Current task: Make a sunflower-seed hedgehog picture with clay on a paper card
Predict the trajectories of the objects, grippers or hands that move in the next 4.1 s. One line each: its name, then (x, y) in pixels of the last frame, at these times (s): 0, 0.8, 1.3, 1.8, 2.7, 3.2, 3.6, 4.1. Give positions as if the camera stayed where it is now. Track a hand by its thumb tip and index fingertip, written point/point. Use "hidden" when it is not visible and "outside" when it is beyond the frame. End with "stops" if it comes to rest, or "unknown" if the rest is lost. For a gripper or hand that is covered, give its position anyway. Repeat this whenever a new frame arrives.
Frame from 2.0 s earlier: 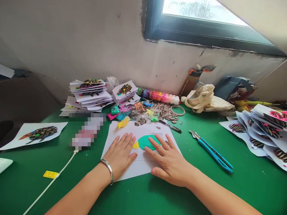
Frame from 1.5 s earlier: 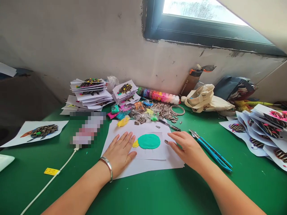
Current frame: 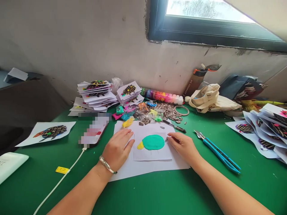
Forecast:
small plastic bag of dark clay: hidden (140, 108) (142, 105) (141, 132) (142, 136) (142, 135) (141, 135) (143, 138)
left hand: (132, 139)/(135, 133) (142, 111)/(141, 107) (142, 106)/(141, 102) (144, 132)/(141, 131) (150, 137)/(146, 136) (150, 138)/(146, 135) (150, 133)/(145, 137) (150, 136)/(148, 136)
right hand: (170, 137)/(167, 136) (169, 137)/(165, 138) (170, 137)/(165, 138) (153, 133)/(151, 133) (154, 144)/(154, 146) (155, 137)/(157, 143) (150, 144)/(153, 147) (152, 140)/(155, 145)

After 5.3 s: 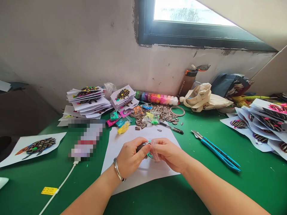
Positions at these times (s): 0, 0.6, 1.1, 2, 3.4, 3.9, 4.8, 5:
small plastic bag of dark clay: (144, 148) (131, 139) (124, 135) (123, 134) (123, 132) (124, 133) (128, 136) (127, 136)
tiny dark clay ball: hidden hidden hidden (157, 137) (154, 141) (161, 133) (157, 130) (157, 133)
left hand: (151, 146)/(150, 149) (138, 132)/(136, 135) (130, 127)/(130, 130) (128, 127)/(127, 132) (127, 127)/(125, 125) (129, 129)/(127, 127) (131, 131)/(129, 128) (131, 130)/(130, 128)
right hand: (150, 149)/(157, 155) (155, 142)/(154, 145) (156, 142)/(153, 139) (159, 135)/(157, 132) (153, 139)/(153, 143) (162, 133)/(161, 135) (157, 132)/(155, 130) (157, 133)/(156, 135)

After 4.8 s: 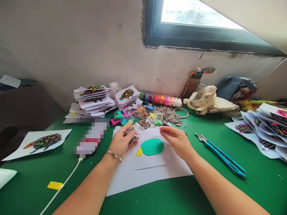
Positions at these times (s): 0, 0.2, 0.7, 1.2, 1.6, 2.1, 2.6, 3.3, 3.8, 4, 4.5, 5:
tiny dark clay ball: (161, 131) (161, 133) (151, 143) hidden hidden hidden hidden (140, 153) stops
left hand: (135, 130)/(133, 127) (135, 130)/(134, 127) (136, 131)/(135, 128) (137, 131)/(136, 129) (137, 131)/(136, 129) (138, 132)/(137, 130) (139, 132)/(137, 130) (138, 132)/(137, 131) (137, 131)/(136, 129) (136, 131)/(137, 129) (138, 131)/(137, 129) (142, 134)/(139, 131)
right hand: (161, 132)/(159, 130) (161, 134)/(160, 135) (154, 145)/(149, 146) (144, 149)/(138, 151) (142, 150)/(138, 154) (146, 154)/(138, 155) (149, 155)/(139, 156) (149, 155)/(139, 157) (152, 145)/(144, 144) (162, 134)/(158, 132) (172, 142)/(166, 141) (174, 138)/(168, 139)

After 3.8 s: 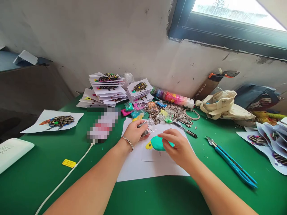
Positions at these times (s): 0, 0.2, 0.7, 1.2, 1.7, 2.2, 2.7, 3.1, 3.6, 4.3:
small plastic bag of dark clay: (144, 128) (146, 130) (147, 129) (149, 130) (157, 140) (161, 140) (164, 140) (165, 142) (167, 144) (168, 143)
left hand: (149, 124)/(148, 122) (149, 124)/(149, 122) (150, 124)/(149, 122) (155, 128)/(151, 124) (165, 131)/(161, 132) (168, 134)/(163, 134) (168, 132)/(165, 134) (174, 138)/(170, 142) (174, 138)/(170, 144) (171, 137)/(168, 141)
right hand: (164, 140)/(156, 137) (177, 130)/(172, 128) (183, 140)/(176, 138) (186, 137)/(179, 137) (171, 143)/(168, 141) (172, 143)/(168, 139) (175, 141)/(171, 136) (169, 147)/(165, 136) (171, 144)/(170, 144) (172, 149)/(173, 144)

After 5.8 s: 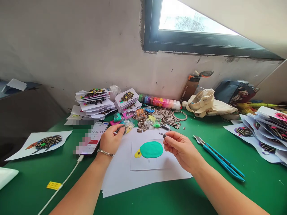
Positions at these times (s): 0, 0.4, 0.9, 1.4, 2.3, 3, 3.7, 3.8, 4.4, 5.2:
small plastic bag of dark clay: (122, 129) (125, 131) (132, 137) (128, 134) stops
small pinch of dark clay: (164, 136) (162, 139) (164, 139) (160, 142) (157, 148) (157, 149) (155, 147) (156, 146) (158, 148) (157, 150)
left hand: (124, 127)/(124, 126) (126, 125)/(122, 117) (134, 140)/(134, 133) (159, 137)/(160, 139) (158, 145)/(161, 150) (158, 145)/(161, 156) (156, 140)/(156, 152) (157, 142)/(158, 153) (158, 144)/(158, 153) (160, 148)/(158, 153)
right hand: (167, 137)/(165, 136) (164, 138)/(160, 137) (165, 137)/(165, 144) (162, 143)/(160, 143) (158, 150)/(158, 150) (158, 151)/(155, 149) (156, 151)/(153, 148) (158, 149)/(155, 149) (160, 148)/(158, 152) (160, 151)/(156, 152)

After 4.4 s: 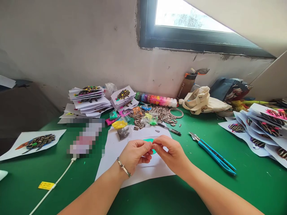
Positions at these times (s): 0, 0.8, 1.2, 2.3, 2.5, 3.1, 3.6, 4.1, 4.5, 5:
left hand: (153, 142)/(153, 151) (154, 145)/(152, 150) (155, 147)/(152, 151) (152, 143)/(147, 149) (151, 140)/(145, 144) (149, 138)/(144, 145) (149, 137)/(144, 145) (148, 136)/(143, 145) (144, 133)/(142, 141) (144, 133)/(141, 142)
right hand: (154, 146)/(153, 149) (155, 148)/(151, 149) (156, 150)/(153, 152) (156, 145)/(156, 147) (157, 143)/(158, 144) (158, 139)/(159, 141) (157, 140)/(160, 145) (158, 141)/(160, 144) (158, 141)/(161, 148) (157, 143)/(159, 148)

